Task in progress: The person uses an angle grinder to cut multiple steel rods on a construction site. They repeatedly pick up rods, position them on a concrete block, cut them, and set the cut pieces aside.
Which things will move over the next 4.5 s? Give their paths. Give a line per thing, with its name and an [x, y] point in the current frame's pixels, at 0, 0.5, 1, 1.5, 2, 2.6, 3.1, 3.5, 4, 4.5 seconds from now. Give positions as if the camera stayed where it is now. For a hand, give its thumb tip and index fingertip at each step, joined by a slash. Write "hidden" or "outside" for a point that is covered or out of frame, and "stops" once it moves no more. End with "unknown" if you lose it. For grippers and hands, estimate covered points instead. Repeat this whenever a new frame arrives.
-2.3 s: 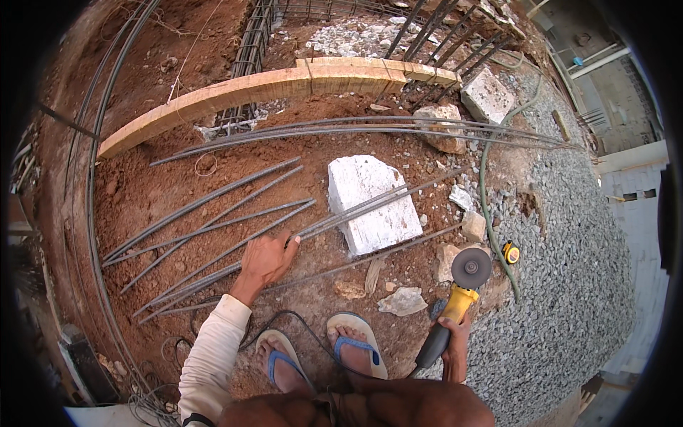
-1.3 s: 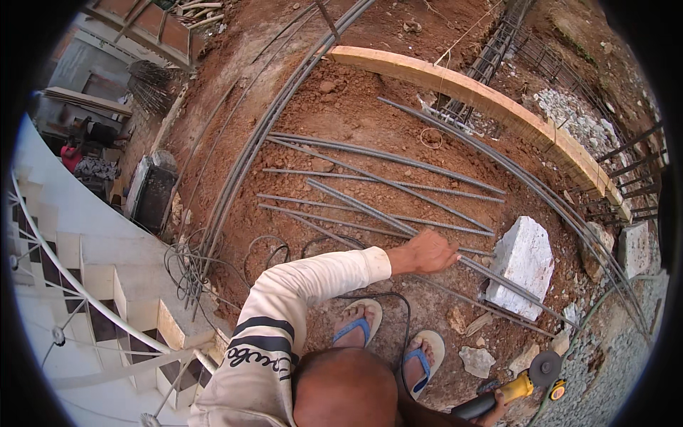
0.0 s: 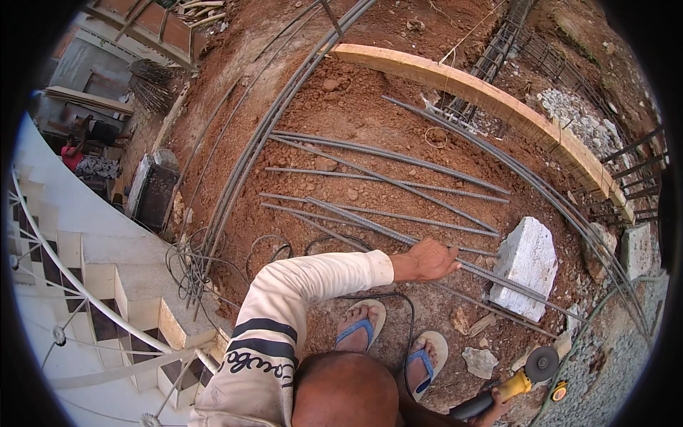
yellow angle grinder: [514, 385] [513, 386] [511, 363] [515, 364] [514, 345] [517, 339] [512, 339] [508, 333] [510, 340] [511, 339]
shorter ribbed steel rod: [432, 251] [422, 258] [406, 266] [403, 258] [400, 254] stops
ribbed steel rod: [432, 255] [422, 262] [406, 271] [401, 263] [399, 257] stops
left hand: [457, 267]/[446, 254] [437, 270]/[432, 254] [399, 274]/[390, 257] [391, 260]/[381, 246] [392, 258]/[381, 245] [395, 258]/[385, 244] [390, 257]/[378, 245] [383, 249]/[374, 239] [389, 252]/[381, 240] [394, 257]/[382, 244]
right hand: [493, 389]/[495, 386] [491, 391]/[509, 382] [493, 370]/[513, 358] [496, 371]/[517, 356] [496, 355]/[517, 339] [499, 350]/[520, 333] [494, 348]/[518, 332] stops

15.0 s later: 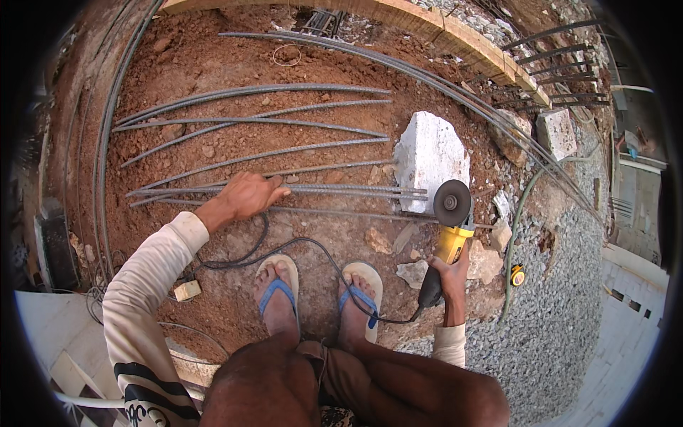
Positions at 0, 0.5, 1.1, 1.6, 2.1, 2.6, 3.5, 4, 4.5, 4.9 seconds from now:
yellow angle grinder: [449, 246] [460, 251] [465, 259] [482, 277] [483, 279] [482, 278] [479, 281] [475, 288] stops
shorter ribbed steel rod: [281, 187] [250, 150] [252, 70] [289, 178] [296, 209] [293, 208] [292, 209] [293, 210] [281, 230] [269, 250]
ribbed steel rod: [282, 191] [257, 155] [242, 123] stops
long ribbed steel rod: [319, 211] [319, 211] [319, 211] [319, 211] [319, 211] [305, 214] [315, 211] [338, 214] [333, 230] [331, 247]
left hand: [287, 192]/[273, 186] [256, 156]/[239, 145] [229, 90]/[228, 76] [312, 186]/[312, 170] [330, 223]/[332, 211] [321, 221]/[328, 210] [315, 215]/[322, 204] [303, 219]/[308, 209] [277, 236]/[285, 224] [259, 254]/[265, 242]
right hand: [432, 258]/[448, 236] [441, 266]/[458, 243] [446, 271]/[461, 253] [464, 284]/[474, 274] [468, 284]/[475, 279] [467, 284]/[473, 277] [461, 288]/[472, 279] [457, 294]/[469, 285] stops

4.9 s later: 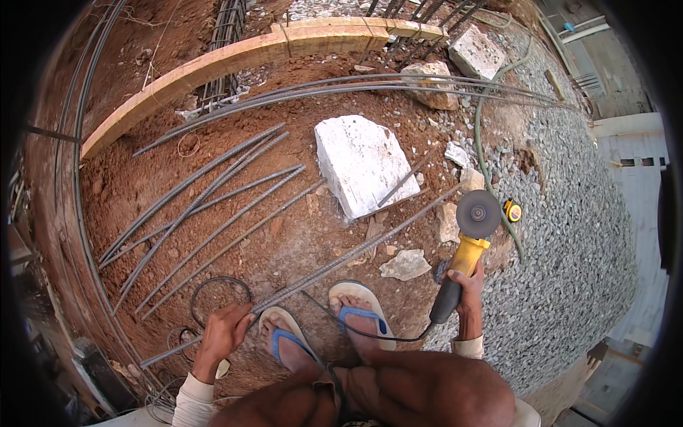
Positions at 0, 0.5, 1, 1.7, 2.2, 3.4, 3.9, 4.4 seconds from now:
yellow angle grinder: [465, 257] [478, 261] [480, 263] [472, 259] [466, 240] [454, 246] [428, 240] [418, 228]
shorter ribbed steel rod: [254, 310] [207, 238] [206, 254] [199, 247] [230, 255] [246, 249] [244, 259] [243, 259]
long ribbed steel rod: [301, 285] [251, 215] [259, 234] [246, 224] [257, 248] [278, 237] [279, 244] [278, 244]
short steel rod offcut: [406, 178] [406, 178] [411, 166] [423, 155] stops
left hand: [247, 317]/[248, 305] [191, 258]/[192, 239] [177, 275]/[179, 248] [180, 267]/[180, 249] [262, 248]/[255, 245] [258, 251]/[258, 239] [242, 270]/[241, 257] [240, 270]/[240, 257]
right hand: [451, 271]/[460, 255] [463, 274]/[473, 256] [462, 277]/[474, 260] [456, 272]/[467, 256] [447, 255]/[459, 235] [439, 265]/[450, 244] [417, 261]/[425, 227] [410, 249]/[417, 216]

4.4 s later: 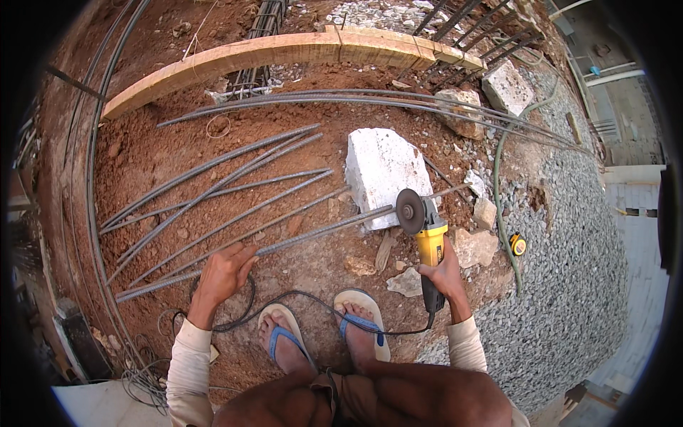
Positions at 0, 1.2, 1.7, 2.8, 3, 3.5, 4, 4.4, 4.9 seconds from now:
yellow angle grinder: [430, 248] [446, 259] [444, 264] [446, 264] [445, 266] [437, 272] [441, 272] [430, 266] [427, 256]
shorter ribbed steel rod: [256, 252] [272, 250] [258, 246] [254, 269] stops
long ribbed steel rod: [293, 242] [313, 241] [311, 243] [311, 243] [307, 243] [308, 266] [299, 253] [298, 249] [288, 247]
left hand: [251, 262]/[253, 249] [259, 262]/[258, 255] [246, 257]/[248, 246] [262, 269]/[256, 256] [302, 257]/[298, 246] [303, 273]/[302, 264] [288, 265]/[287, 253] [296, 255]/[293, 245] [296, 252]/[297, 240]
right hand: [419, 267]/[430, 237] [431, 277]/[442, 250] [431, 282]/[441, 255] [432, 283]/[442, 257] [431, 285]/[442, 259] [424, 291]/[436, 264] [426, 291]/[438, 263] [416, 284]/[428, 254] [416, 276]/[426, 244]

